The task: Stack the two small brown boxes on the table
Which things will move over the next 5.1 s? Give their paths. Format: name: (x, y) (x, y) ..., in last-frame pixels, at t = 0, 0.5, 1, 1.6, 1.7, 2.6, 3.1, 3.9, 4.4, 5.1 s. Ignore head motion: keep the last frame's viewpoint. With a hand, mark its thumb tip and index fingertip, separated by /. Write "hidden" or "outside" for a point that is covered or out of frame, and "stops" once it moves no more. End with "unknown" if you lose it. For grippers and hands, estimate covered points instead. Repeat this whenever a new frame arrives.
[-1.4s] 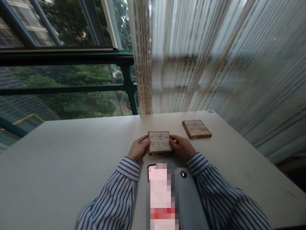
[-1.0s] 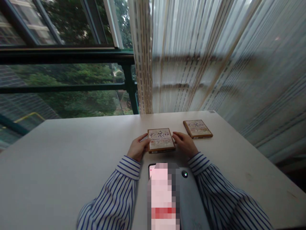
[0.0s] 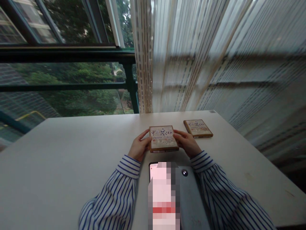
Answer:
small brown box with printed lid: (163, 139) (164, 137) (163, 138) (174, 140) (177, 139) (198, 145) (208, 148) (212, 151) (212, 153) (213, 154)
left hand: (153, 137)/(149, 129) (154, 136)/(151, 131) (154, 139)/(150, 132) (163, 140)/(159, 131) (166, 141)/(162, 132) (189, 143)/(182, 135) (199, 147)/(195, 140) (203, 153)/(199, 145) (205, 155)/(201, 147) (204, 158)/(204, 150)
right hand: (173, 135)/(171, 131) (175, 134)/(173, 130) (174, 134)/(172, 129) (186, 136)/(184, 132) (189, 137)/(187, 132) (212, 142)/(207, 136) (221, 146)/(214, 140) (224, 150)/(219, 146) stops

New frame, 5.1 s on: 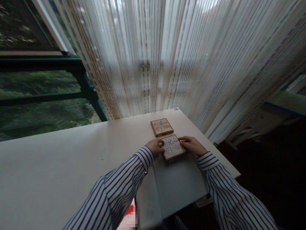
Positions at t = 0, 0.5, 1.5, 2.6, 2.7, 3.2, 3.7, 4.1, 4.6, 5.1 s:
small brown box with printed lid: (173, 148) (172, 148) (171, 147) (169, 144) stops
left hand: (165, 153)/(165, 146) (166, 152)/(164, 146) (170, 163)/(163, 145) (169, 159)/(163, 143) (169, 158)/(163, 143) (170, 158)/(164, 143) (169, 159)/(163, 143) (172, 157)/(165, 138) unknown
right hand: (180, 143)/(177, 140) (180, 143)/(177, 139) (179, 157)/(177, 145) (177, 153)/(175, 142) (177, 153)/(175, 142) (179, 153)/(176, 141) (178, 153)/(175, 140) (174, 146)/(173, 136) (171, 147)/(170, 136) (171, 147)/(170, 136)

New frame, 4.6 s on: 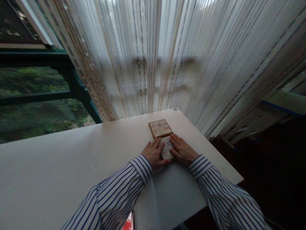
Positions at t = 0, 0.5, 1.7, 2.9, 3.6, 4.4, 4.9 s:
right hand: (171, 150)/(169, 138) (171, 150)/(169, 138) (162, 128)/(161, 121) (160, 129)/(160, 122) (164, 127)/(164, 119) (174, 148)/(173, 139) (174, 148)/(172, 138)

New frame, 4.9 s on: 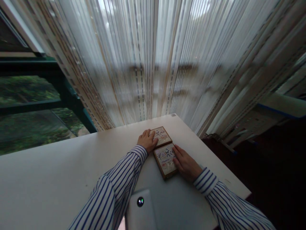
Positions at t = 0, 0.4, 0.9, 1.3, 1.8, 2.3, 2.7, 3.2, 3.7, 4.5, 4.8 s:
left hand: (157, 139)/(154, 131) (157, 139)/(154, 131) (157, 138)/(155, 131) (164, 152)/(161, 140) unknown
right hand: (174, 159)/(172, 148) (174, 158)/(173, 148) (175, 157)/(174, 146) (167, 149)/(165, 138) (166, 149)/(165, 138) (166, 148)/(165, 137) (166, 146)/(164, 136) (160, 136)/(159, 128) (159, 137)/(158, 129) (166, 141)/(165, 131) (173, 157)/(171, 142)

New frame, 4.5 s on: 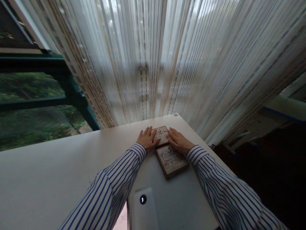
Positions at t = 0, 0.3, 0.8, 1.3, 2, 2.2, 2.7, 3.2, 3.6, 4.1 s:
left hand: (160, 139)/(156, 130) (163, 156)/(160, 140) unknown
right hand: (169, 141)/(167, 131) (176, 156)/(174, 142) (174, 159)/(173, 146) (175, 159)/(173, 145) unknown

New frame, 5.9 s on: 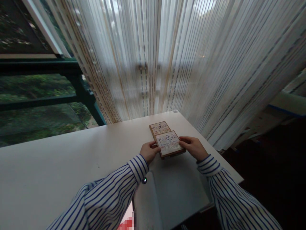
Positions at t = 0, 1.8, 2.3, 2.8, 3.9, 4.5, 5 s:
small brown box with printed lid: (170, 144) (160, 129) stops
left hand: (162, 149)/(162, 141) (153, 126)/(149, 121) (153, 126)/(151, 122) (153, 127)/(151, 122) (153, 126)/(151, 122) (153, 124)/(149, 121) (153, 125)/(153, 123)
right hand: (179, 142)/(177, 138) (168, 126)/(165, 122) stops

